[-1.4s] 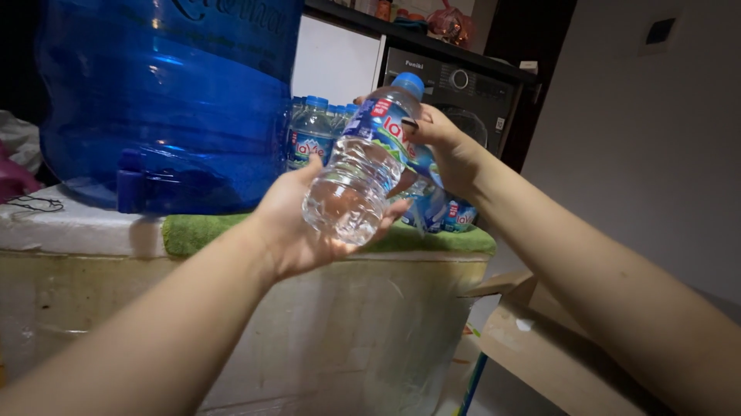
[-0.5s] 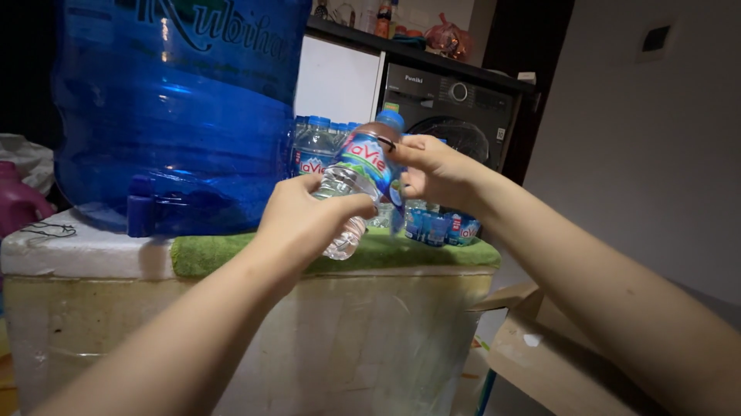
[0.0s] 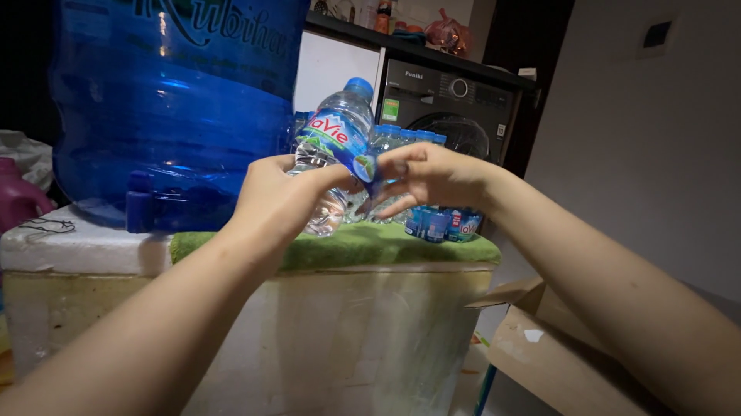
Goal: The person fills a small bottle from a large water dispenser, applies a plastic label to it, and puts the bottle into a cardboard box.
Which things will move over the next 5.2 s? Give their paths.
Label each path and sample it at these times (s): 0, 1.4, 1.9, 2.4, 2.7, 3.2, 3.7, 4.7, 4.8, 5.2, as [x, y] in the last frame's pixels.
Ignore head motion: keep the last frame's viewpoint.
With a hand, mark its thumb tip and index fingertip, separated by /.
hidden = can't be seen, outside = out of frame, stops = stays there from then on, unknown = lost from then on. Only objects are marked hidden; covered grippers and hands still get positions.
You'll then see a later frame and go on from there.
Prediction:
small LaVie water bottle: [332, 156] [328, 151] [308, 148] [315, 140] [318, 143] [321, 139] [335, 139] [336, 221] [328, 223] [329, 216]
blue LaVie plastic label: [338, 139] [335, 125] [316, 122] [323, 114] [328, 115] [329, 109] [344, 109] [338, 205] [331, 200] [331, 194]
left hand: [376, 182]/[347, 178] [337, 160]/[339, 160] [274, 163]/[336, 154] [270, 159]/[352, 154] [277, 161]/[355, 155] [279, 155]/[358, 152] [293, 148]/[374, 148] [313, 215]/[352, 214] [328, 194]/[346, 207] [372, 201]/[342, 200]
right hand: [394, 167]/[362, 177] [387, 148]/[384, 144] [363, 140]/[364, 138] [369, 127]/[366, 130] [374, 122]/[383, 128] [371, 119]/[360, 123] [384, 114]/[371, 135] [351, 194]/[327, 166] [345, 194]/[330, 164] [339, 181]/[328, 168]

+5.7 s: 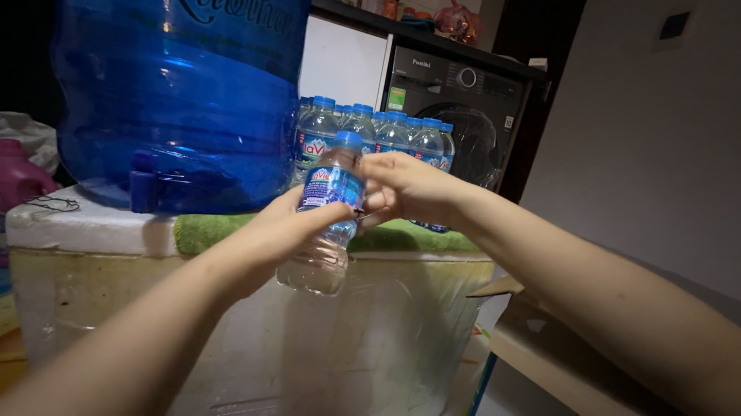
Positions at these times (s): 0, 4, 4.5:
small LaVie water bottle: [326, 215] [363, 246] [415, 235]
blue LaVie plastic label: [331, 192] [365, 234] [421, 213]
left hand: [381, 213]/[347, 196] [146, 266]/[180, 221] [369, 213]/[338, 196]
right hand: [347, 158]/[331, 170] [332, 204]/[341, 174] [330, 192]/[328, 178]

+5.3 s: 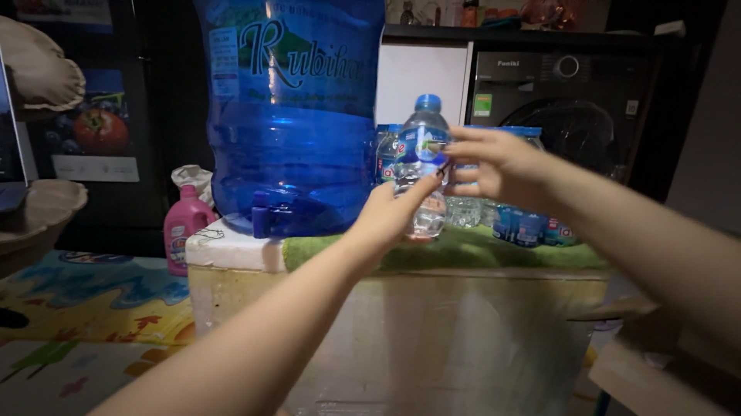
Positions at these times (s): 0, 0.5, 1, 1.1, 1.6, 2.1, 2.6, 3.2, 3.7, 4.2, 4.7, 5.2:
small LaVie water bottle: [423, 169] [419, 172] [422, 182] [416, 198] stops
blue LaVie plastic label: [424, 148] [419, 175] [424, 179] [423, 197] stops
open cardboard box: [666, 358] [666, 358] [666, 358] [666, 358] [666, 358] outside outside outside outside outside [709, 401] [709, 401]
clear unlabeled plastic bottle: hidden hidden hidden hidden hidden hidden hidden hidden hidden outside [555, 252] [466, 229]
blue bottle cap: hidden hidden hidden hidden hidden hidden hidden hidden hidden [602, 275] [476, 189] [383, 185]
left hand: [455, 178]/[438, 189] [431, 208]/[387, 187] [428, 213]/[385, 192] [432, 213]/[376, 189] [615, 228]/[596, 205] [679, 350]/[660, 303] [734, 215]/outside [740, 184]/outside [649, 235]/[660, 231] [605, 318]/[590, 323] [475, 178]/[480, 155] [389, 168]/[390, 164]
right hand: [441, 152]/[429, 135] [405, 194]/[425, 145] [451, 215]/[454, 171] [501, 218]/[489, 198] outside outside outside/[716, 408] outside/[684, 376] [722, 406]/[700, 338] outside [591, 250]/[578, 314] [509, 221]/[498, 241]

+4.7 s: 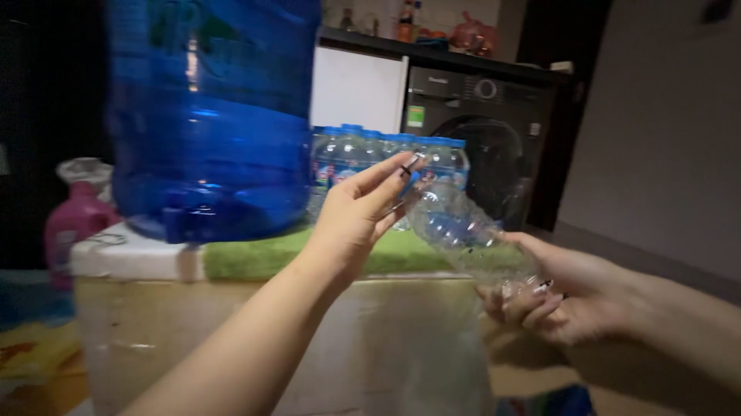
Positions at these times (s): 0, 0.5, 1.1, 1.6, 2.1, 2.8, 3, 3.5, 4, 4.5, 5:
clear unlabeled plastic bottle: [469, 237] [397, 220] [364, 238] [394, 251] [383, 269] [262, 329] [237, 322] [226, 307] [229, 303] stops
blue bottle cap: [404, 183] [320, 179] [318, 203] [317, 219] [321, 230] stops
left hand: [402, 172]/[408, 154] [326, 163]/[328, 160] [335, 182]/[320, 200] [325, 219]/[323, 205] [326, 229]/[326, 222] [285, 287]/[260, 260] [266, 278]/[228, 261] [258, 264]/[216, 243] [262, 259]/[232, 243] stops
right hand: [497, 236]/[488, 289] [433, 212]/[425, 232] [375, 290]/[373, 224] [382, 285]/[387, 234] [381, 302]/[372, 254] [256, 356]/[244, 313] [226, 354]/[236, 311] [268, 219]/[251, 193] [213, 180]/[204, 181] [216, 183]/[203, 188] [218, 182]/[204, 189]

